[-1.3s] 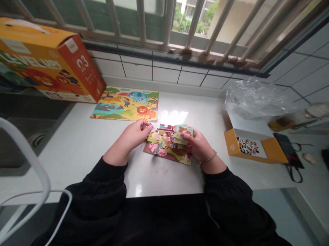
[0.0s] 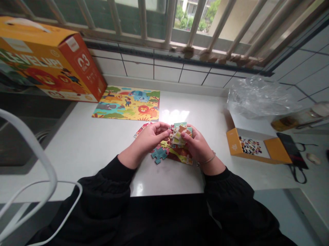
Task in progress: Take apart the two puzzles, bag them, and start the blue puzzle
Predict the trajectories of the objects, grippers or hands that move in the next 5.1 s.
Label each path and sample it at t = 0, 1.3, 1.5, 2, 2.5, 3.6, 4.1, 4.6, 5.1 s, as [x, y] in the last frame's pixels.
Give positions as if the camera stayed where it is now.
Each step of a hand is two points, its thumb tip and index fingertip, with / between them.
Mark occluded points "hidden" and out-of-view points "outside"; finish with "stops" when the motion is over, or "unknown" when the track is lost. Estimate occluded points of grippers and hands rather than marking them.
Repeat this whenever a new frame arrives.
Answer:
bunch of loose puzzle pieces: [180, 135] [178, 137] [179, 139] [179, 140] [180, 141] [180, 146] stops
left hand: [174, 133]/[171, 129] [170, 140]/[170, 142] [171, 140]/[171, 142] [170, 141]/[171, 141] [181, 144]/[171, 140] [176, 131]/[166, 140] stops
right hand: [182, 133]/[180, 128] [182, 127]/[183, 127] [182, 127]/[182, 127] [181, 131]/[183, 128] [182, 130]/[184, 128] [170, 222]/[166, 216] [179, 227]/[175, 223] [194, 231]/[182, 220] [196, 205]/[195, 193]

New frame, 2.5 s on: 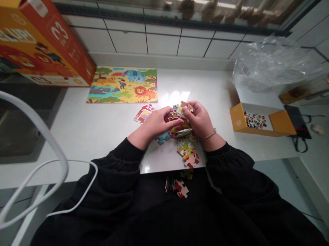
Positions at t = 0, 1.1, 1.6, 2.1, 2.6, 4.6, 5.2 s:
left hand: [182, 123]/[172, 120] [176, 110]/[166, 121] [176, 110]/[167, 121] [177, 110]/[167, 121] [175, 110]/[167, 121] [171, 114]/[168, 113] [170, 114]/[167, 116]
right hand: [183, 108]/[185, 107] [176, 192]/[172, 188] [184, 195]/[180, 193] [197, 197]/[186, 189] [199, 177]/[198, 168] [183, 120]/[178, 116] [193, 117]/[190, 110]

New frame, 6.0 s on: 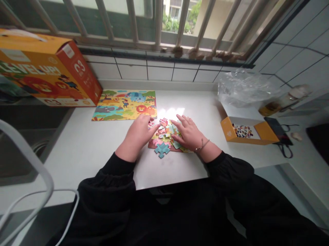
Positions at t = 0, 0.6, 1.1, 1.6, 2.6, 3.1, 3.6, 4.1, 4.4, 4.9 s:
red barn puzzle fragment: [146, 127] [150, 126] [165, 125] [170, 124] hidden hidden hidden hidden hidden hidden
left hand: [158, 125]/[155, 123] [153, 131]/[148, 126] [166, 127]/[165, 121] [166, 123]/[161, 119] [165, 134]/[159, 130] [164, 133]/[165, 122] [157, 128]/[159, 127] [157, 128]/[163, 125] [163, 135]/[165, 127] [163, 130]/[159, 118]
right hand: [172, 136]/[171, 121] [165, 129]/[167, 120] [174, 121]/[173, 122] [178, 119]/[178, 121] [173, 130]/[177, 119] [173, 131]/[175, 121] [175, 127]/[177, 122] [176, 126]/[177, 124] [174, 134]/[176, 125] [180, 121]/[184, 116]

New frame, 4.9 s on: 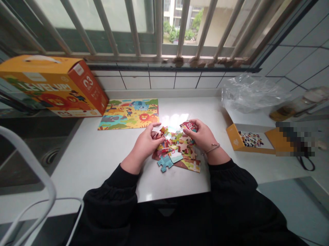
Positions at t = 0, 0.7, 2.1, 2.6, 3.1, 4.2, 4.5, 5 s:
left hand: [165, 139]/[161, 126] [162, 129]/[155, 124] [173, 130]/[172, 128] [173, 131]/[173, 131] [174, 132]/[172, 130] [165, 142]/[166, 137] [166, 140]/[168, 134] [165, 134]/[164, 130]
right hand: [183, 130]/[187, 123] [189, 121]/[193, 117] [175, 127]/[179, 122] [182, 121]/[185, 117] [183, 120]/[179, 121] [172, 150]/[169, 135] [174, 153]/[169, 132] [174, 145]/[180, 137]

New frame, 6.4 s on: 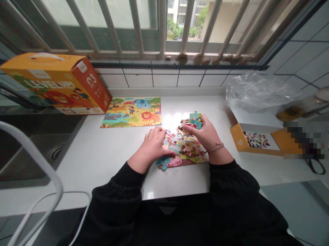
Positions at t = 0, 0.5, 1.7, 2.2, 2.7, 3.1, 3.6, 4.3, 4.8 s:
bunch of loose puzzle pieces: [192, 124] [182, 132] [175, 132] [170, 131] [165, 130] [166, 131] stops
left hand: [173, 153]/[169, 133] [170, 143]/[165, 133] [174, 143]/[171, 131] [173, 139]/[170, 127] [169, 139]/[166, 125] [170, 139]/[167, 127] [173, 144]/[170, 126] [171, 142]/[170, 125] [169, 141]/[168, 128]
right hand: [182, 127]/[190, 121] [175, 136]/[180, 127] [168, 139]/[172, 127] [164, 138]/[164, 122] [182, 132]/[184, 124] [183, 133]/[181, 126] [172, 136]/[171, 134] [182, 140]/[183, 132] [182, 137]/[185, 135]

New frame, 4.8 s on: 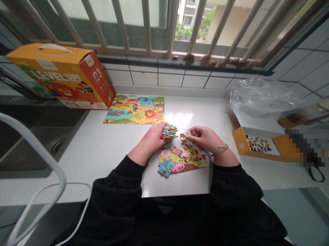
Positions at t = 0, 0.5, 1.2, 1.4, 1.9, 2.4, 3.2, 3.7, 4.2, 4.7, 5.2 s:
bunch of loose puzzle pieces: [170, 132] [169, 131] [174, 132] [174, 133] [177, 136] [180, 134] [182, 134] [179, 135] [176, 135] [175, 134] [174, 133]
left hand: [171, 140]/[171, 127] [171, 139]/[170, 127] [173, 142]/[173, 127] [174, 144]/[175, 128] [176, 148]/[174, 125] [170, 138]/[170, 138] [168, 135]/[164, 135] [162, 127]/[163, 124] [180, 142]/[177, 129] [178, 142]/[177, 127] [177, 140]/[176, 130]
right hand: [185, 137]/[187, 135] [186, 148]/[188, 139] [178, 138]/[179, 136] [177, 140]/[180, 131] [174, 144]/[178, 133] [175, 143]/[177, 131] [179, 142]/[181, 132] [176, 143]/[178, 132] [173, 144]/[176, 131] [192, 152]/[195, 138] [196, 159]/[197, 148]

